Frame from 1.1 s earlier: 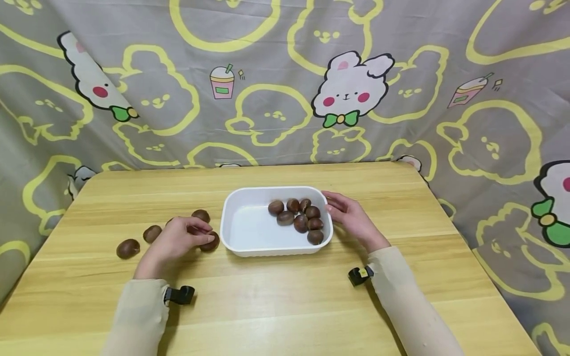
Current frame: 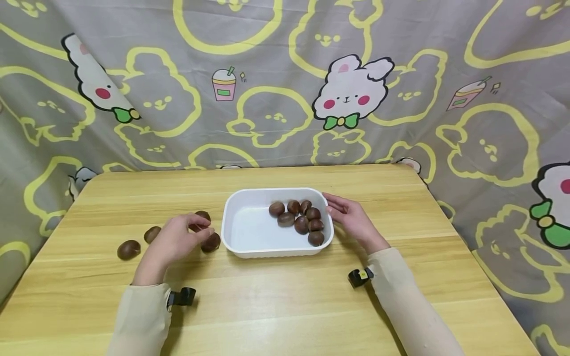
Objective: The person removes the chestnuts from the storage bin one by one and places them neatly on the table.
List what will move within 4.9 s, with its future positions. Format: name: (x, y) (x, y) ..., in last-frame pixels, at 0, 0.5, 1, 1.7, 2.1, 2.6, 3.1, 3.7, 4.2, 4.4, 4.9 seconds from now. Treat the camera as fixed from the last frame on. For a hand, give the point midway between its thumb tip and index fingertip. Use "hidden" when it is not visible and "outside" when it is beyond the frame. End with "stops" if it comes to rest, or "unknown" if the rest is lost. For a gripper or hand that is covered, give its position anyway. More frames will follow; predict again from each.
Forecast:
brown chestnut: (315, 225) (315, 225) (315, 225) (315, 225) (317, 225) (318, 226) (317, 224) (309, 221) (293, 217) (287, 215) (268, 212)
left hand: (211, 229) (248, 219) (294, 224) (318, 226) (320, 228) (319, 227) (320, 225) (310, 219) (292, 215) (285, 213) (266, 210)

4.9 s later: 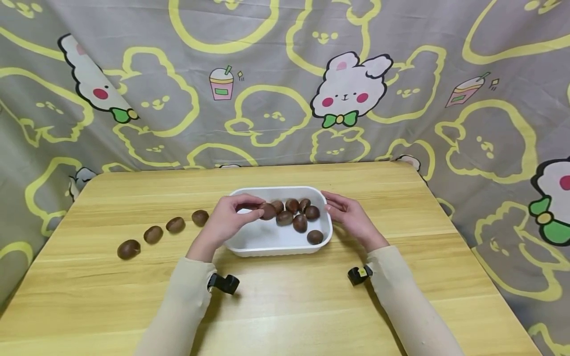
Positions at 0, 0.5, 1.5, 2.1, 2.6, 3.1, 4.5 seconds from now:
brown chestnut: (266, 211) (240, 211) (179, 242) stops
left hand: (265, 209) (237, 209) (173, 240) (178, 244) (179, 244) (169, 227) (284, 208)

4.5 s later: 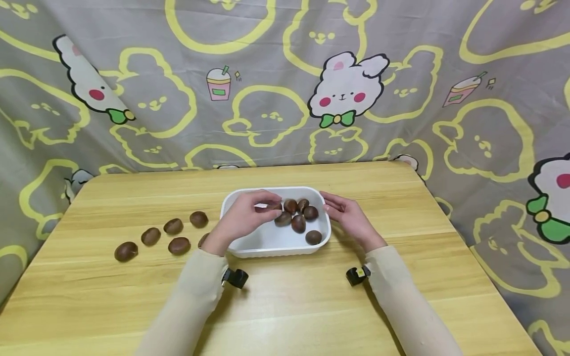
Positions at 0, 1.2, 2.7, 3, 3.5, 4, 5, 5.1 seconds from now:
brown chestnut: (313, 237) (314, 236) (301, 230) (293, 225) (270, 222) (255, 219) (210, 217) (203, 220)
left hand: (282, 208) (316, 240) (308, 232) (296, 228) (275, 224) (260, 221) (212, 218) (205, 220)

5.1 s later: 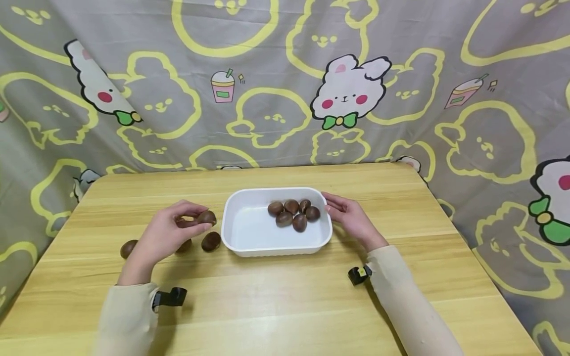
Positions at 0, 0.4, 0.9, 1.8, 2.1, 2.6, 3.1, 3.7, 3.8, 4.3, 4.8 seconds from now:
brown chestnut: (207, 219) (179, 227) (158, 244) (157, 259) stops
left hand: (209, 219) (180, 227) (156, 243) (156, 260) (159, 259) (160, 260) (155, 244) (212, 218) (222, 217) (262, 217) (285, 218)

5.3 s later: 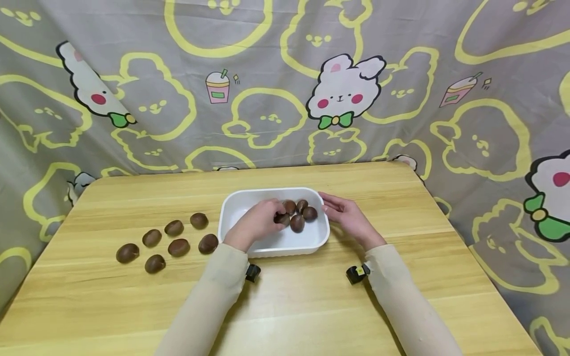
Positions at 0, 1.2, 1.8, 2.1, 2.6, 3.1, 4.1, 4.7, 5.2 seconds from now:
brown chestnut: (281, 220) (279, 228) (267, 219) (256, 218) (227, 218) (194, 225) (139, 258) (132, 273) (134, 273)
left hand: (285, 223) (281, 229) (270, 222) (259, 220) (229, 220) (195, 226) (135, 259) (127, 275) (129, 273)

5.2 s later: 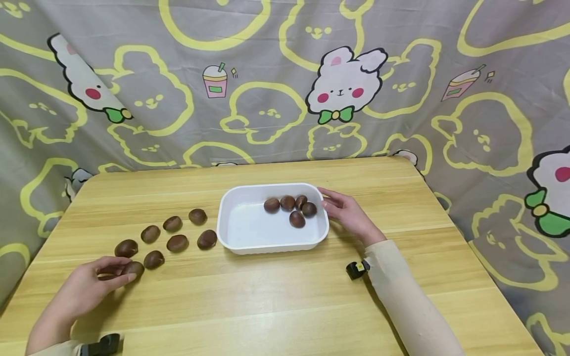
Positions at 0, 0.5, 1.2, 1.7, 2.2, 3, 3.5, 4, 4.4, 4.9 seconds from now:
left hand: (128, 270) (127, 259) (171, 208) (216, 193) (256, 193) (277, 200) (277, 208) (271, 211) stops

